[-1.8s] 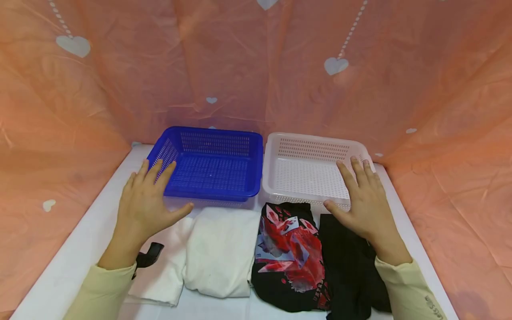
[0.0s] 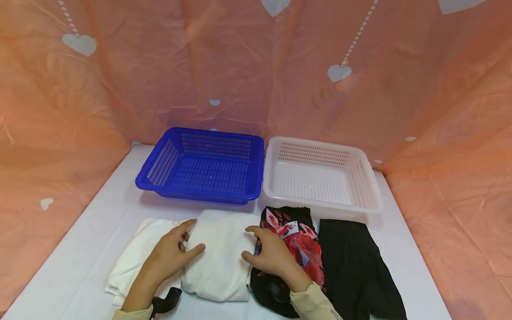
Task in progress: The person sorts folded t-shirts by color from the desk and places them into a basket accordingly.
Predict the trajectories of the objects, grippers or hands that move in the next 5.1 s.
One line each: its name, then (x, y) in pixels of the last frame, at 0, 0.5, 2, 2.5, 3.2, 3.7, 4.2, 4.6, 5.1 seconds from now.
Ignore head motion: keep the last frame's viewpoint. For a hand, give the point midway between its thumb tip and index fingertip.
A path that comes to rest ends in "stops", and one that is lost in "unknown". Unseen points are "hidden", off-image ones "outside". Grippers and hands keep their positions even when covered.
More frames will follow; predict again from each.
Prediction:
folded off-white t-shirt: (219, 254) (219, 254) (217, 254) (220, 255) (220, 255) (220, 252) (225, 236) (227, 220) (228, 205)
left hand: (198, 234) (200, 236) (199, 238) (202, 238) (209, 240) (209, 238) (210, 228) (210, 218) (210, 198)
right hand: (240, 242) (242, 242) (236, 243) (235, 243) (231, 246) (231, 243) (235, 237) (239, 222) (242, 204)

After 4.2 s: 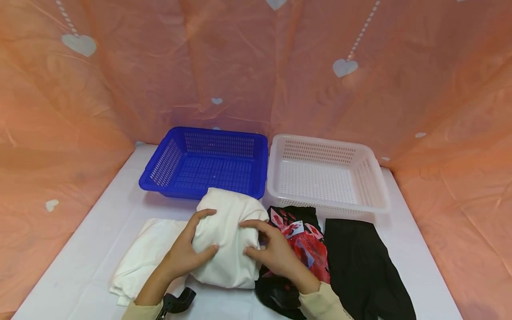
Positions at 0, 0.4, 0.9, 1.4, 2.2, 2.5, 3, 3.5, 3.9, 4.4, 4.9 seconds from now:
folded off-white t-shirt: (228, 237) (230, 222) (231, 207) (224, 189) (216, 153) (215, 159) (214, 160) (214, 168) (211, 171) stops
left hand: (214, 230) (213, 219) (213, 199) (203, 181) (198, 149) (196, 154) (197, 154) (200, 160) (196, 165) (191, 167) (191, 151)
right hand: (239, 238) (242, 224) (245, 205) (245, 182) (237, 151) (231, 156) (229, 158) (227, 164) (224, 172) (226, 174) (219, 164)

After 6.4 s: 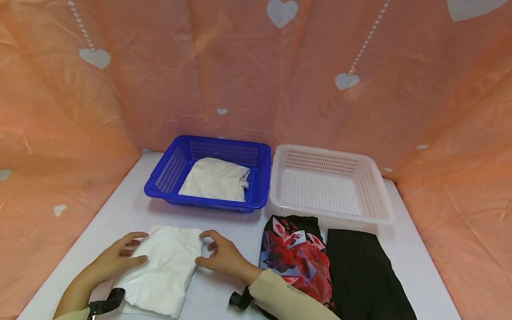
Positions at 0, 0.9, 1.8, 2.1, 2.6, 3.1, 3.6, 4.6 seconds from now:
folded white t-shirt: (161, 269) (168, 271) (183, 242) (187, 224) (196, 196) (210, 164) (214, 162) (216, 172)
left hand: (144, 248) (156, 254) (159, 230) (161, 216) (171, 192) (184, 162) (191, 155) (198, 169)
right hand: (194, 250) (186, 260) (203, 228) (210, 210) (221, 183) (235, 159) (235, 157) (230, 172)

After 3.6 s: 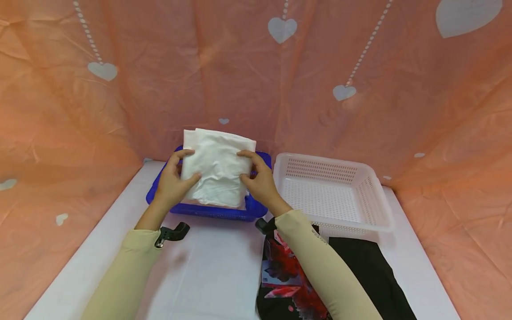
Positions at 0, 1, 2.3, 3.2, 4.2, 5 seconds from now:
folded white t-shirt: (217, 169) (219, 180) stops
black t-shirt with red print: (293, 282) (293, 282) (293, 282) (293, 282) (293, 282) (292, 260)
left hand: (194, 163) (200, 177) (199, 178) (219, 185) (268, 247) (276, 261)
right hand: (237, 165) (231, 179) (233, 184) (272, 192) (311, 247) (303, 261)

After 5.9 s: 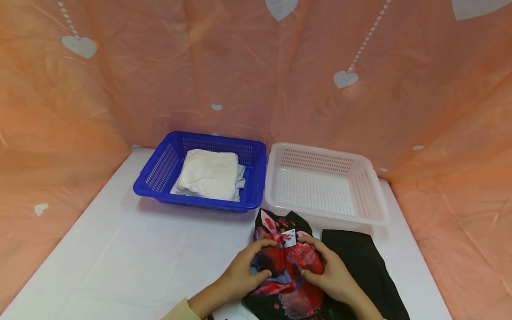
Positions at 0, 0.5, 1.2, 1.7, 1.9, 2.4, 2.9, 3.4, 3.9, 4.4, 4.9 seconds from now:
black t-shirt with red print: (287, 264) (293, 243) (306, 199) (321, 159) (323, 161) (320, 176) (320, 180) (320, 183) (315, 182) stops
left hand: (271, 259) (272, 239) (278, 198) (293, 161) (297, 162) (299, 177) (301, 181) (300, 186) (296, 183) (304, 177) (318, 220)
right hand: (296, 256) (308, 240) (323, 202) (336, 165) (337, 166) (331, 179) (329, 182) (329, 182) (327, 183) (338, 181) (369, 218)

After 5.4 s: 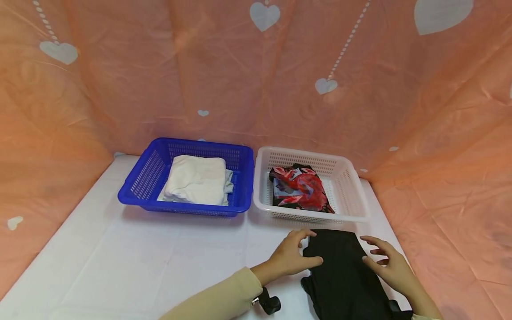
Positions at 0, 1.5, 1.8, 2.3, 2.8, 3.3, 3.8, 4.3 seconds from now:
folded plain black t-shirt: (345, 276) (341, 277) (339, 276) (335, 273) (331, 262) (325, 233) (319, 205) (323, 168)
left hand: (317, 248) (325, 268) (323, 266) (320, 259) (319, 247) (311, 222) (300, 191) (302, 154)
right hand: (358, 247) (346, 263) (345, 261) (345, 257) (348, 247) (345, 224) (343, 195) (346, 161)

